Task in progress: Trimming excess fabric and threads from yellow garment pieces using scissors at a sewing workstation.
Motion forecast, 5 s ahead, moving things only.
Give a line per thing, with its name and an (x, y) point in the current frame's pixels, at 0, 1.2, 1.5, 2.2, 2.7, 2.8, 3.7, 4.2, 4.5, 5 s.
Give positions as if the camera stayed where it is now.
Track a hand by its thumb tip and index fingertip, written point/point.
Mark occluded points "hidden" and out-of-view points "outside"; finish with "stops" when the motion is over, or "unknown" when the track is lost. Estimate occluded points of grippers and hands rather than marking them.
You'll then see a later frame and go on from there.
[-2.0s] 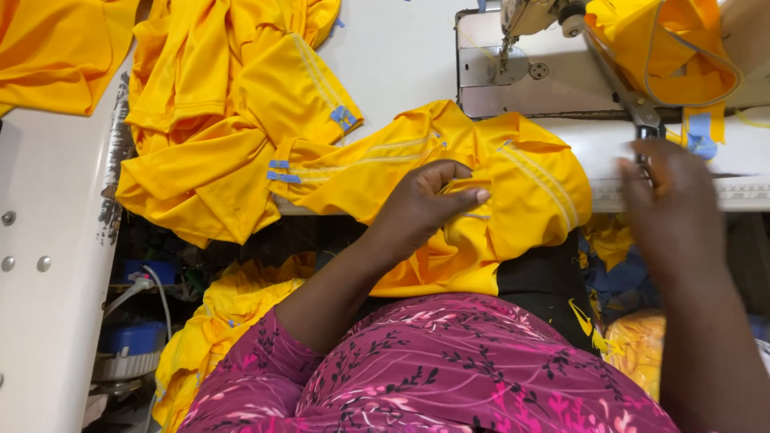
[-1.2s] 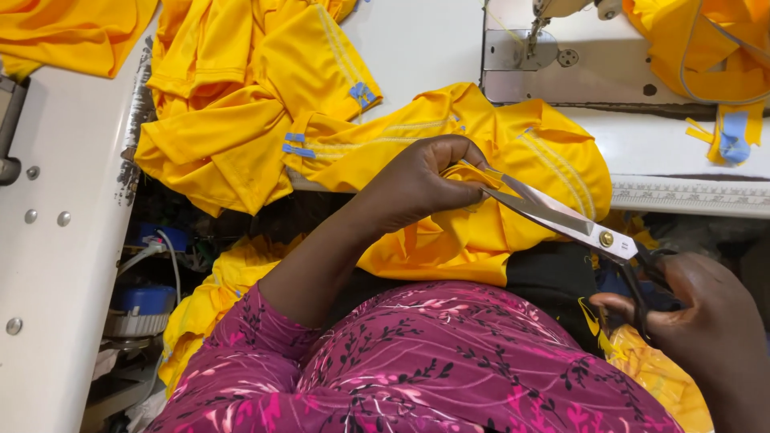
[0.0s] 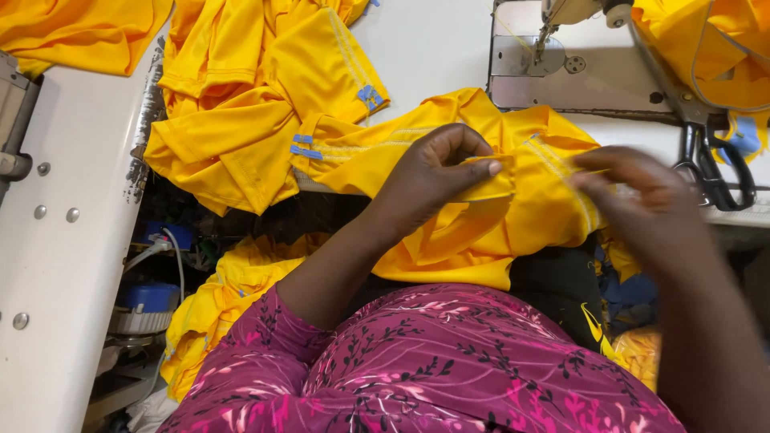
yellow shirt with striped sleeves: (479, 190) (486, 187) (475, 216) (486, 248) (480, 242) (480, 242) (486, 240) (486, 243) (486, 245) (472, 239)
left hand: (497, 163)/(487, 162) (417, 160)/(422, 118) (426, 176)/(425, 179) (500, 239)/(470, 235) (467, 215)/(482, 197) (466, 219)/(477, 206) (474, 210)/(451, 201) (481, 216)/(453, 205) (477, 216)/(459, 203) (462, 202)/(459, 203)
right hand: (588, 182)/(587, 158) (555, 129)/(567, 120) (544, 194)/(544, 188) (535, 230)/(534, 225) (534, 230)/(530, 227) (537, 229)/(532, 225) (537, 229)/(550, 222) (543, 217)/(557, 213) (542, 213)/(549, 191) (533, 217)/(534, 219)

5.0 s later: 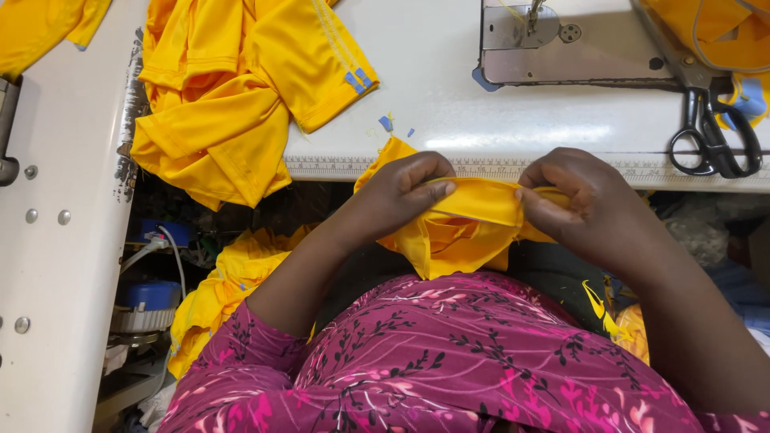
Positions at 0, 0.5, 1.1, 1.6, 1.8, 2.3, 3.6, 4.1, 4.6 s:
yellow shirt with striped sleeves: (463, 223) (405, 172) (456, 130) (452, 109) (449, 107) (432, 107) (430, 92) stops
left hand: (451, 185)/(449, 187) (347, 68)/(343, 67) (514, 25)/(509, 25) (522, 0)/outside outside (517, 84)/(527, 69) (514, 55)/(527, 32) (512, 52)/(528, 33) (497, 59)/(461, 58)
right hand: (524, 196)/(526, 198) (428, 97)/(440, 101) (546, 84)/(543, 70) (546, 77)/(544, 60) (542, 77)/(542, 64) (543, 85)/(549, 84) unknown

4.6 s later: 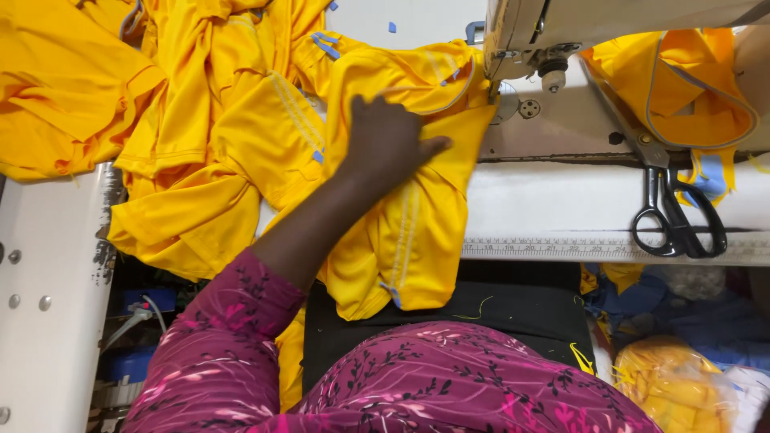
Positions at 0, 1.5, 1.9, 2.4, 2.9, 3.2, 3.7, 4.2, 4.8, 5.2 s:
yellow shirt with striped sleeves: (391, 174) (396, 132) (403, 122) (399, 121) (399, 119) (388, 127) (382, 121) (378, 129) (382, 105) (382, 117)
left hand: (455, 142)/(422, 137) (442, 71)/(427, 43) (464, 103)/(471, 103) (469, 112)/(478, 99) (478, 98)/(477, 96) (483, 139)/(488, 125) (479, 136)/(486, 123) (479, 137)/(485, 122) (466, 103)/(480, 86) (491, 123)/(487, 128)

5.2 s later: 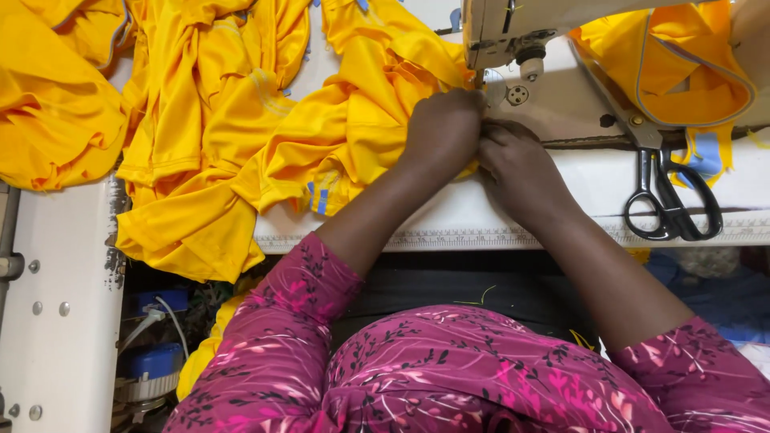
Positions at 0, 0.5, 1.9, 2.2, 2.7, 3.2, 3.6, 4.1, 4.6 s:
yellow shirt with striped sleeves: (367, 114) (367, 117) (345, 174) (361, 158) (369, 152) (372, 150) (363, 157) stops
left hand: (478, 114)/(474, 119) (467, 133)/(483, 121) (480, 209)/(450, 217) (479, 245)/(453, 225) (479, 232)/(465, 225) (469, 228)/(460, 220) (451, 191)/(449, 182) (471, 193)/(475, 190) (463, 201)/(458, 203)
right hand: (471, 160)/(472, 151) (473, 154)/(473, 153) (453, 239)/(452, 227) (480, 226)/(476, 224) (491, 215)/(493, 213) (480, 206)/(476, 208) (475, 229)/(487, 216) (477, 235)/(510, 247) (477, 226)/(474, 215)

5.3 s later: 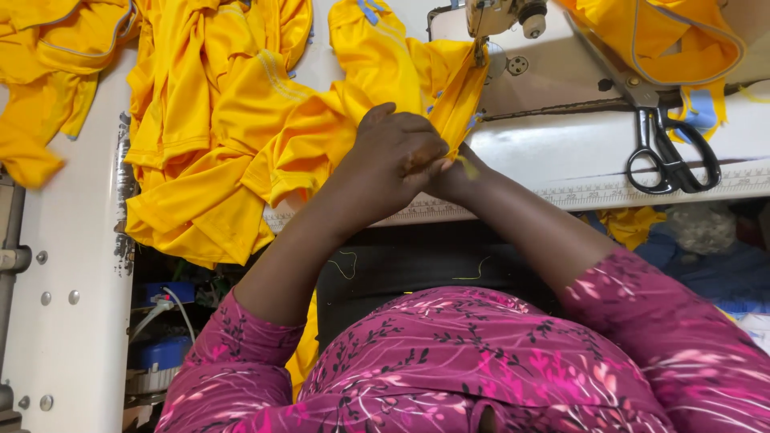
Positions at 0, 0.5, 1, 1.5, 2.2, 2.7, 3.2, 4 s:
yellow shirt with striped sleeves: (379, 106) (383, 110) (387, 121) (386, 107) (405, 87) (384, 111) (369, 121) (383, 121)
left hand: (450, 169)/(440, 160) (468, 191)/(454, 190) (499, 156)/(492, 141) (479, 120)/(478, 100) (414, 62)/(413, 57) (448, 130)/(423, 129) (458, 137)/(432, 140) (478, 165)/(475, 146)
right hand: (424, 216)/(429, 211) (476, 173)/(469, 156) (489, 201)/(492, 202) (494, 158)/(495, 158) (497, 110)/(484, 99) (495, 141)/(495, 116) (472, 118)/(466, 110) (490, 156)/(485, 154)

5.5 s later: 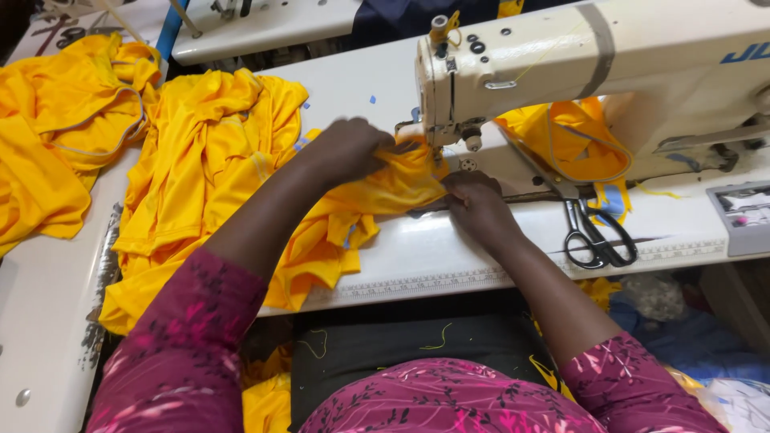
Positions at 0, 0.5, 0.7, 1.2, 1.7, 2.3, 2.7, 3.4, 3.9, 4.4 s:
yellow shirt with striped sleeves: (355, 204) (356, 215) (356, 225) (349, 233) (350, 231) (354, 199) (356, 203) (366, 209) stops
left hand: (381, 165)/(390, 151) (370, 184)/(379, 176) (390, 195)/(391, 183) (374, 206)/(378, 197) (411, 206)/(406, 199) (417, 228)/(411, 229) (417, 238)/(414, 241) (439, 197)/(429, 203) (436, 196)/(432, 200) (433, 218)/(440, 209)
right hand: (448, 198)/(440, 194) (448, 194)/(437, 184) (447, 201)/(435, 187) (446, 197)/(433, 187) (439, 195)/(430, 187) (401, 252)/(407, 251) (429, 228)/(436, 227) (442, 246)/(439, 243) (443, 245)/(440, 242) (443, 238)/(443, 234)

